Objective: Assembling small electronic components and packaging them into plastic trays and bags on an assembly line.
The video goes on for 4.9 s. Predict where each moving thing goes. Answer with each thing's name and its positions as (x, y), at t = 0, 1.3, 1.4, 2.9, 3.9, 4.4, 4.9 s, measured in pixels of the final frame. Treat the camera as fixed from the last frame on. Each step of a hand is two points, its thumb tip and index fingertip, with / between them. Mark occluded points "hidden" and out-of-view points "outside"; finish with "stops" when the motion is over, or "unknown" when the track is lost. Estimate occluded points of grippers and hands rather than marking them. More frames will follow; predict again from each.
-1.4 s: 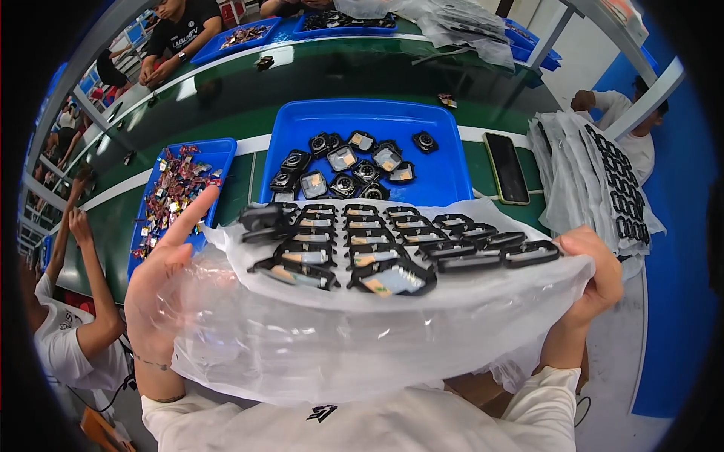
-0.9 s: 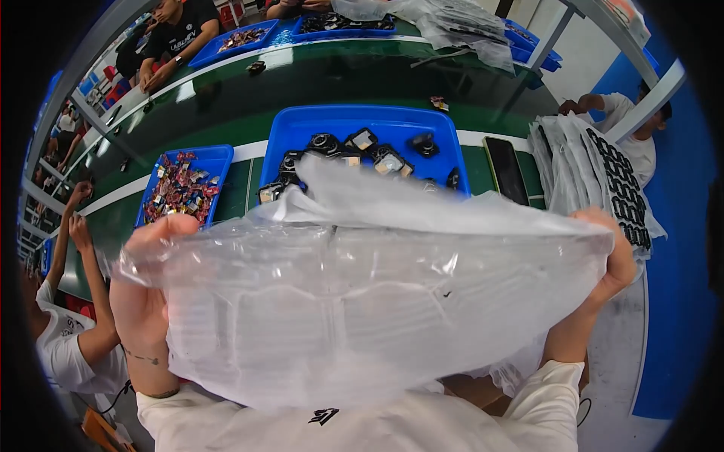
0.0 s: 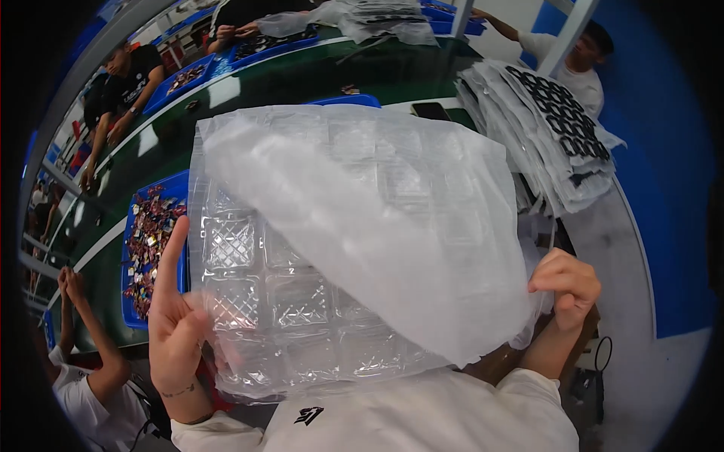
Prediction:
clear plastic compartment tray: (356, 258) (533, 287) (518, 276) (529, 316) (550, 335) hidden hidden
thin white foam sheet: (385, 220) (641, 327) (631, 303) (572, 351) (490, 393) (449, 323) (508, 283)
left hand: (206, 313)/(185, 233) (459, 311)/(463, 303) (457, 313)/(460, 304) (469, 328)/(474, 322) (496, 367)/(516, 333) (440, 325)/(452, 312) (429, 328)/(435, 313)
right hand: (561, 323)/(536, 277) (666, 339)/(668, 336) (663, 345)/(664, 342) (594, 369)/(592, 374) (458, 402)/(454, 393) (453, 325)/(456, 307) (520, 264)/(525, 260)

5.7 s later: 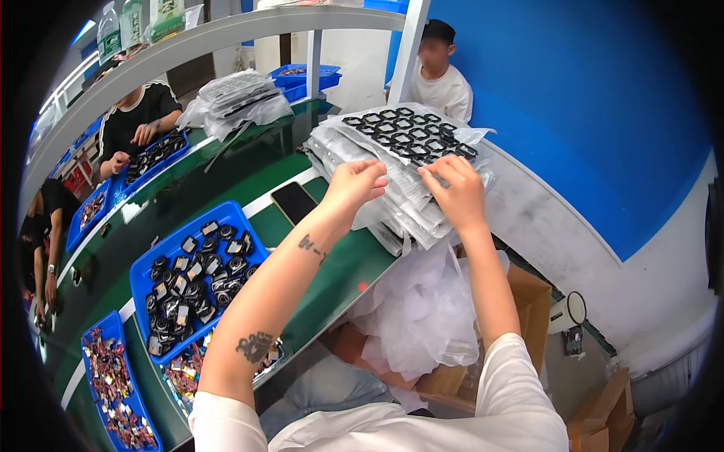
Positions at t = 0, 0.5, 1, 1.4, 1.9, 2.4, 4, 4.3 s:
clear plastic compartment tray: (405, 145) (407, 142) (388, 146) (380, 141) (303, 153) (250, 330) (201, 330) (211, 325)
thin white foam sheet: (407, 138) (409, 136) (388, 140) (378, 133) (298, 148) (218, 337) (86, 354) (68, 376)
batch of black watch cases: (409, 133) (412, 134) (388, 137) (377, 131) (298, 141) (233, 323) (192, 290) (192, 290)
left hand: (383, 164)/(381, 167) (406, 151)/(410, 152) (356, 164)/(354, 156) (333, 162)/(323, 134) (239, 198)/(226, 161) (187, 412)/(165, 367) (128, 404)/(144, 371) (147, 423)/(152, 375)
right hand: (424, 172)/(430, 172) (457, 169)/(453, 172) (459, 148)/(444, 152) (437, 143)/(435, 133) (380, 167)/(393, 133) (312, 351)/(322, 282) (228, 305)/(270, 214) (272, 332)/(320, 219)

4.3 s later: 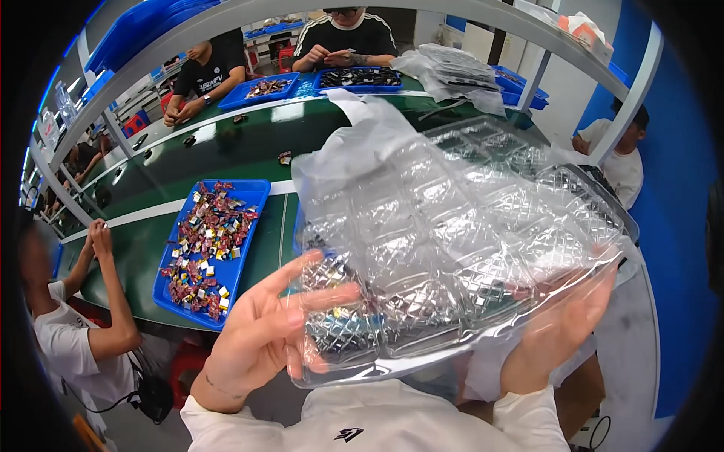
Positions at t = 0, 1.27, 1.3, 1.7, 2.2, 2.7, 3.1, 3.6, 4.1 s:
clear plastic compartment tray: (458, 254) (567, 213) (588, 208) (607, 381) hidden hidden hidden hidden hidden
thin white foam sheet: (436, 203) (503, 223) (520, 224) (572, 383) (527, 346) (515, 351) (515, 351) (515, 351) hidden
left hand: (298, 308)/(321, 262) (350, 151)/(362, 139) (371, 157)/(387, 145) (491, 395)/(510, 395) (463, 363)/(477, 340) (565, 382)/(560, 365) (597, 418)/(548, 383) outside/(457, 402) (359, 373)/(338, 372)
right hand: (571, 286)/(588, 229) (624, 305)/(626, 287) (628, 311)/(629, 295) (577, 427)/(580, 402) (508, 335)/(517, 329) (488, 354)/(498, 351) (517, 356)/(522, 351) (483, 341)/(481, 337) (477, 322)/(478, 312)

